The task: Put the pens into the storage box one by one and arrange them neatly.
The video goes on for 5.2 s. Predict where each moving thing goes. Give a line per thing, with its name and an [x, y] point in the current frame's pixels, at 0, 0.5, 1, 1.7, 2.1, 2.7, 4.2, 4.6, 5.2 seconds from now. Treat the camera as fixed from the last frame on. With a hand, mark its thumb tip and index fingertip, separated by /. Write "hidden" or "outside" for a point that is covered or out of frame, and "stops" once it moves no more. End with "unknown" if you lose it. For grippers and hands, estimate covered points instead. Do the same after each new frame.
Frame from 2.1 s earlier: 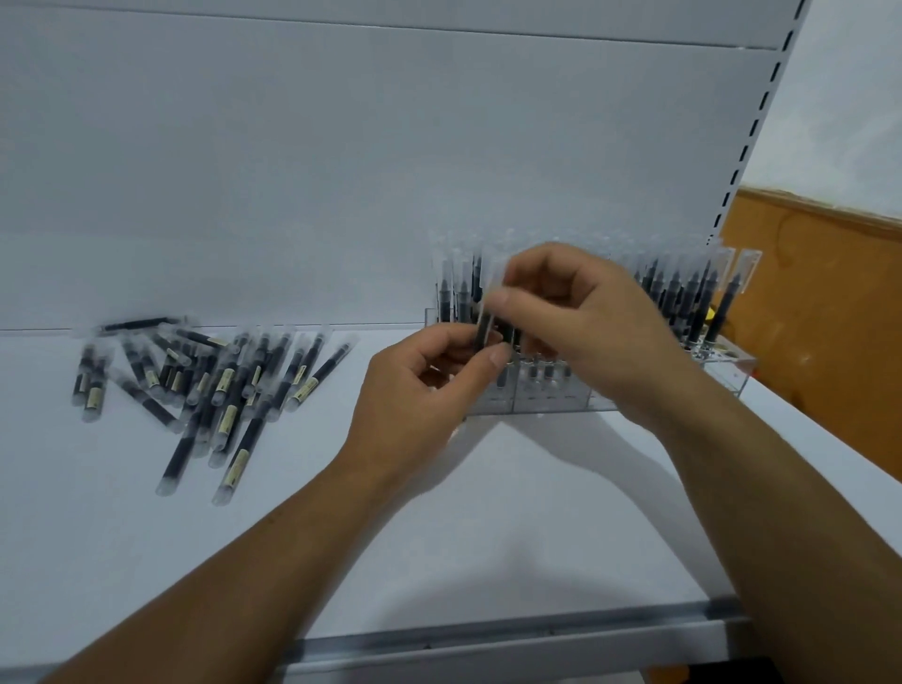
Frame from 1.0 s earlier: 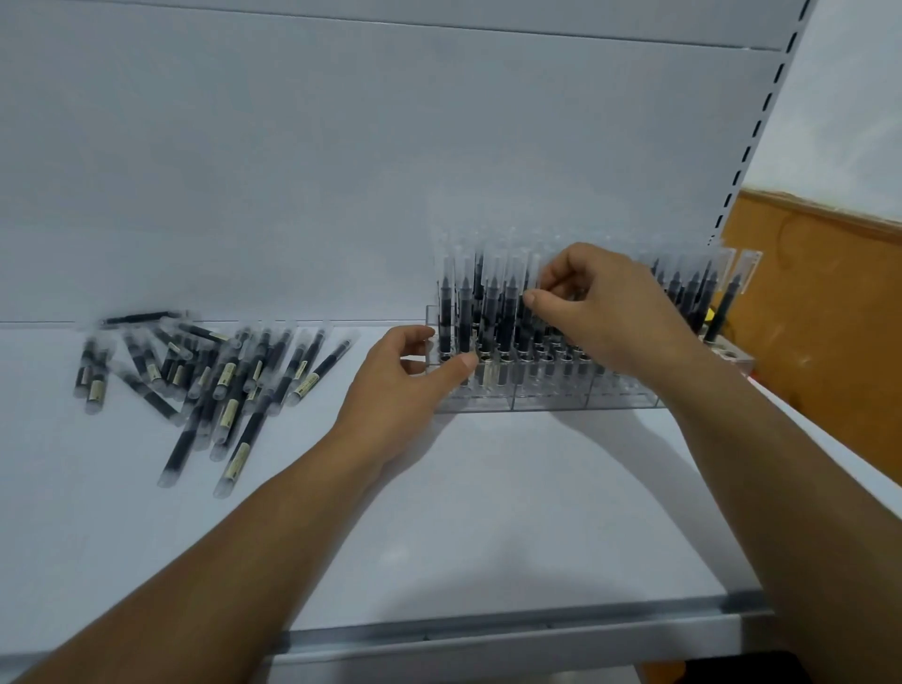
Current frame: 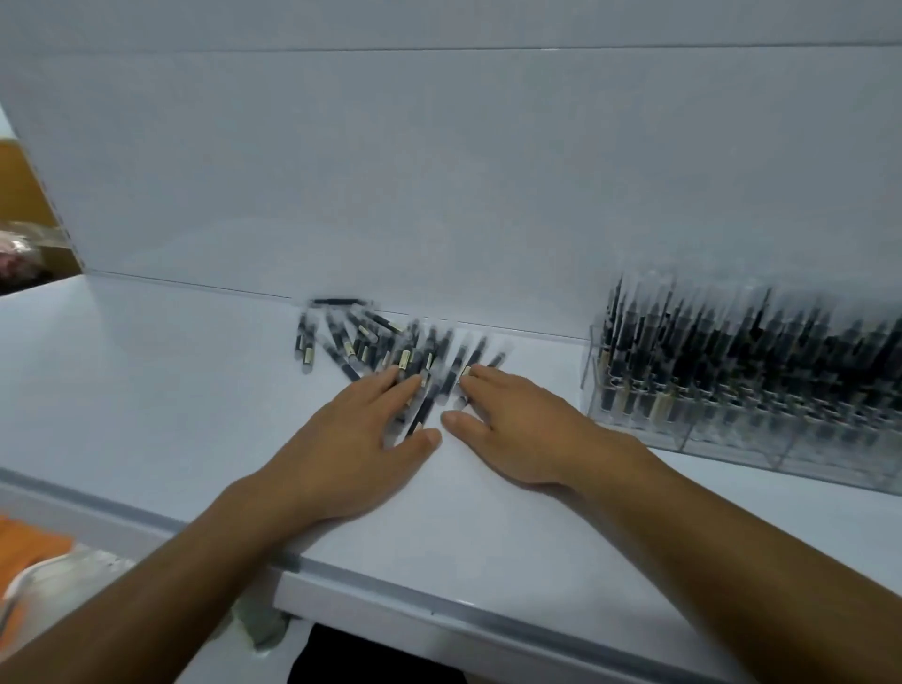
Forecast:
black pen with clear cap: [482, 375] [508, 446] [535, 448] [707, 337] [807, 286] [746, 357] hidden hidden hidden
black pen with clear cap: [471, 362] [471, 362] [494, 371] [564, 340] [738, 357] [740, 384] [785, 368] hidden hidden
black pen with clear cap: [452, 371] [452, 371] [471, 376] [545, 343] [710, 357] [710, 379] [718, 392] [734, 399] [887, 328]
left hand: [443, 422]/[422, 359] [485, 368]/[466, 350] [491, 373]/[468, 361] [552, 344]/[556, 342] [718, 365]/[716, 352] [715, 397]/[725, 386] [734, 413]/[714, 391] [729, 415]/[726, 395] [726, 447]/[709, 394]
right hand: [443, 410]/[454, 381] [512, 435]/[503, 442] [542, 430]/[537, 437] [695, 330]/[697, 326] [814, 272]/[815, 269] [733, 353]/[755, 368] [757, 366]/[783, 383] [764, 363]/[754, 360] outside

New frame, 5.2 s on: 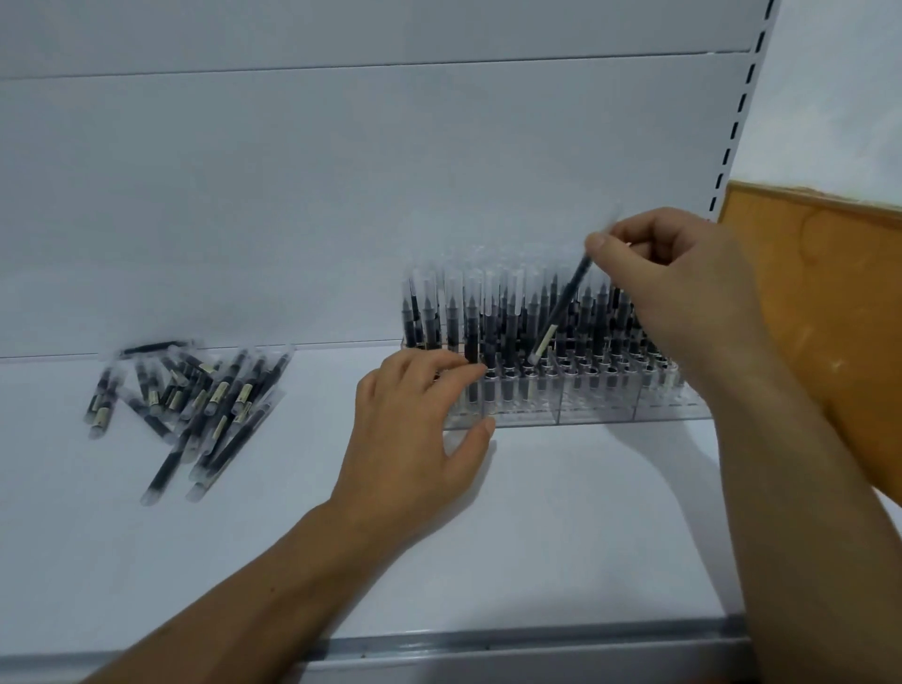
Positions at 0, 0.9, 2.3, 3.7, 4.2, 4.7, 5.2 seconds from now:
black pen with clear cap: [571, 292] [554, 330] [550, 335] hidden hidden hidden hidden
black pen with clear cap: [237, 446] [237, 446] [237, 446] [273, 462] [274, 470] [266, 447] [295, 396]
black pen with clear cap: hidden hidden hidden hidden hidden [187, 409] [202, 377]
black pen with clear cap: hidden hidden hidden hidden hidden [177, 409] [189, 376]
left hand: [490, 417]/[483, 372] [489, 421]/[482, 375] [488, 425]/[485, 376] [196, 419]/[185, 427] [223, 427]/[198, 415] [170, 424]/[182, 436] [180, 410]/[214, 399]
right hand: [591, 231]/[594, 242] [556, 270]/[565, 281] [545, 295]/[560, 312] [254, 446]/[267, 428] [261, 444]/[256, 435] [257, 425]/[266, 410] [298, 387]/[291, 372]

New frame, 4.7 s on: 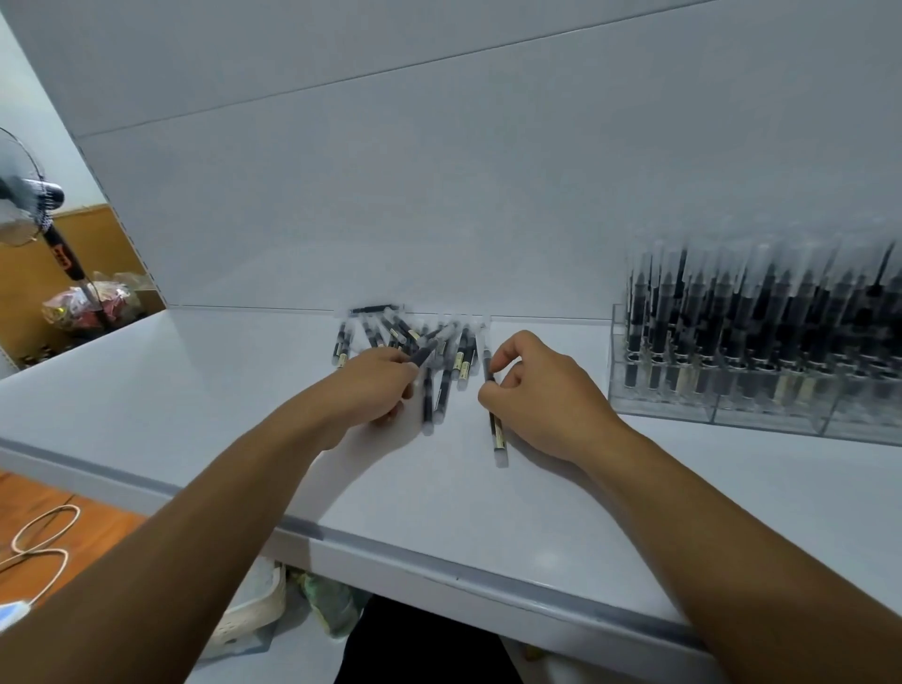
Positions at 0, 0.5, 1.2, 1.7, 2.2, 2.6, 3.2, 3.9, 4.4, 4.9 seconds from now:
black pen with clear cap: [493, 403] [540, 358] outside outside [868, 329] hidden hidden hidden hidden hidden
black pen with clear cap: [419, 361] [449, 332] [788, 277] [826, 299] [832, 305] [831, 304] outside outside [901, 330] hidden
black pen with clear cap: [411, 360] [439, 331] [769, 273] [802, 305] [804, 311] [803, 310] [793, 317] [809, 323] [812, 323] [831, 327]
left hand: [405, 372]/[414, 383] [431, 359]/[456, 353] [756, 317]/[794, 305] [782, 362]/[805, 337] [775, 364]/[809, 344] [772, 363]/[810, 340] [768, 363]/[804, 344] [776, 369]/[818, 350] [784, 367]/[825, 351] [784, 374]/[829, 359]
right hand: [481, 383]/[489, 370] [533, 351]/[531, 336] outside [886, 260]/[896, 260] [840, 331]/[884, 347] [870, 310]/[860, 318] outside outside outside outside

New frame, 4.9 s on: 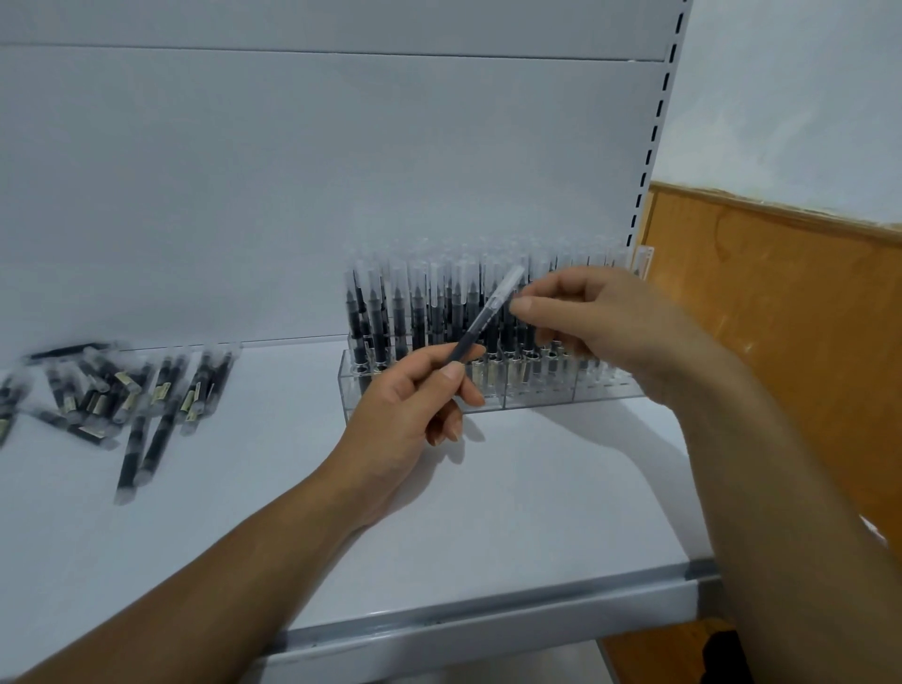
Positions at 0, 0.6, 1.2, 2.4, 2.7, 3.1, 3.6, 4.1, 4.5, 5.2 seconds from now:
black pen with clear cap: [479, 327] [597, 276] [545, 320] hidden hidden hidden hidden hidden hidden hidden
black pen with clear cap: hidden hidden [219, 384] [192, 402] [186, 406] [226, 396] [246, 357] [252, 355] [247, 332] [387, 251]
black pen with clear cap: hidden hidden hidden hidden hidden [198, 413] [205, 410] [197, 407] [190, 354] [308, 313]
black pen with clear cap: hidden hidden hidden hidden hidden [184, 419] [188, 421] [181, 417] [176, 365] [297, 334]
left hand: [455, 368]/[482, 351] [468, 411]/[470, 358] [463, 415]/[465, 355] [137, 442]/[168, 436] [138, 446]/[163, 410] [178, 404]/[168, 392] [209, 396]/[174, 409] [195, 397]/[173, 406] [195, 356]/[178, 384] [308, 329]/[319, 311]
right hand: [514, 302]/[517, 310] [623, 219]/[625, 233] [539, 295]/[555, 292] [144, 411]/[168, 382] [161, 428]/[190, 432] [226, 391]/[229, 380] [253, 362]/[237, 362] [251, 357]/[242, 355] [240, 333]/[237, 334] [370, 237]/[364, 226]

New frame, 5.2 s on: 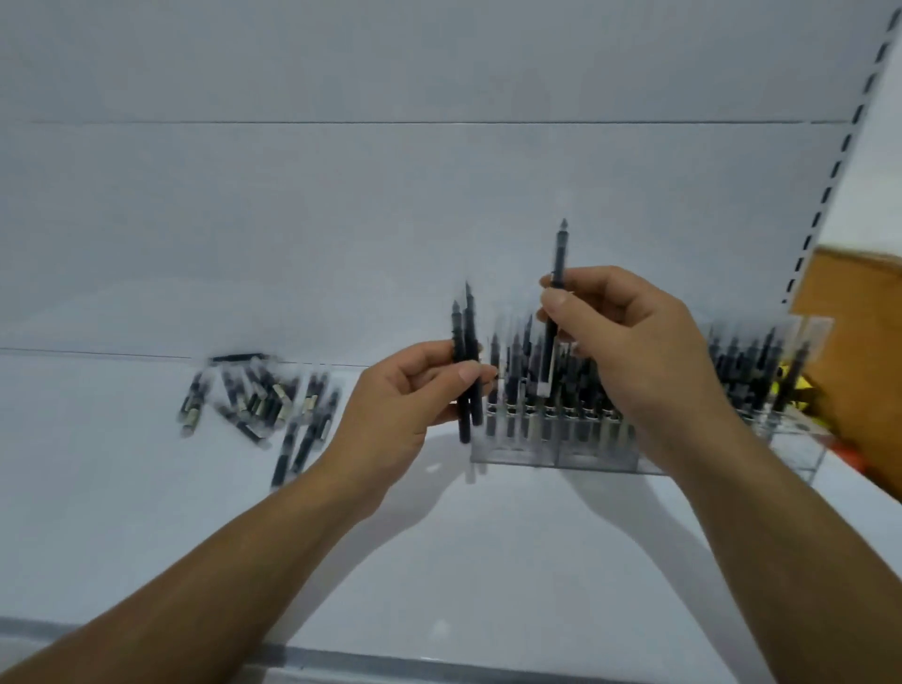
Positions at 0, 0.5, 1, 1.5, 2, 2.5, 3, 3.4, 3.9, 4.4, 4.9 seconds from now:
black pen with clear cap: [554, 303] [795, 276] [730, 340] [715, 379] [737, 381] hidden hidden hidden hidden hidden hidden
black pen with clear cap: [472, 353] [706, 378] [694, 414] [696, 416] [698, 417] [786, 320] [775, 348] [748, 389] hidden hidden hidden
black pen with clear cap: [461, 371] [692, 397] [681, 422] [681, 424] [683, 423] [680, 422] [683, 426] [682, 426] [690, 427] [837, 321] [765, 390]
left hand: [469, 367]/[478, 352] [699, 398]/[702, 383] [695, 430]/[701, 423] [698, 431]/[697, 420] [699, 439]/[702, 427] [695, 439]/[705, 426] [697, 439]/[704, 426] [699, 440]/[705, 426] [700, 440]/[707, 426] [692, 456]/[686, 407] [677, 466]/[677, 403]
right hand: [545, 290]/[538, 279] [798, 259]/[802, 255] [722, 324]/[735, 321] [709, 361]/[728, 359] [737, 357]/[735, 366] [800, 284]/[796, 284] [775, 311]/[778, 308] [731, 358]/[740, 361] [707, 386]/[708, 387] [862, 282]/[852, 286] [743, 365]/[764, 376]

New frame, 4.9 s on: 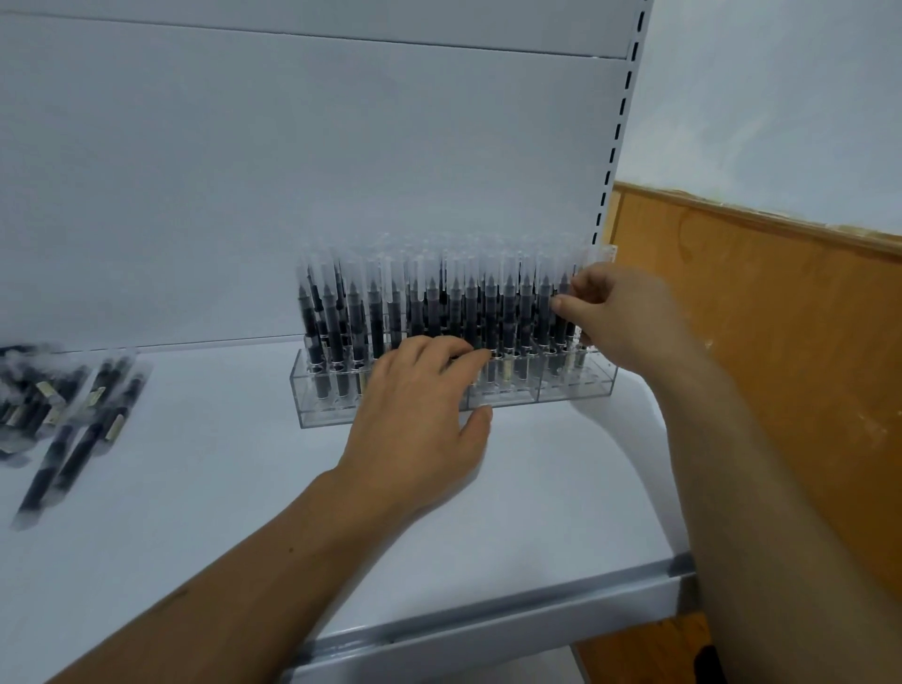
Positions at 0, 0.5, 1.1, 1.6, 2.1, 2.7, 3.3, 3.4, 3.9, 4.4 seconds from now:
black pen with clear cap: [123, 409] [123, 409] [123, 409] [141, 415] [183, 424] [185, 433] [289, 315] [351, 298] [571, 253] [590, 280]
black pen with clear cap: [79, 454] [79, 454] [79, 454] [81, 447] [95, 444] [52, 431] [146, 346] [236, 335] [496, 273] [527, 313]
black pen with clear cap: [45, 472] [45, 472] [45, 472] [28, 478] [44, 458] [24, 443] [102, 367] [191, 354] [466, 302] [491, 326]
left hand: [492, 398]/[492, 338] [466, 389]/[468, 331] [52, 463]/[68, 407] [43, 476]/[82, 427] [98, 438]/[44, 431] [23, 435]/[29, 452] [119, 361]/[143, 361] [209, 349]/[232, 344] [486, 301]/[494, 286] [512, 345]/[517, 325]
right hand: [548, 295]/[565, 303] [548, 303]/[568, 316] [114, 445]/[127, 430] [89, 430]/[109, 449] [142, 426]/[151, 414] [144, 430]/[155, 388] [267, 332]/[255, 306] [333, 312]/[328, 284] [577, 218]/[573, 234] [593, 252]/[601, 256]

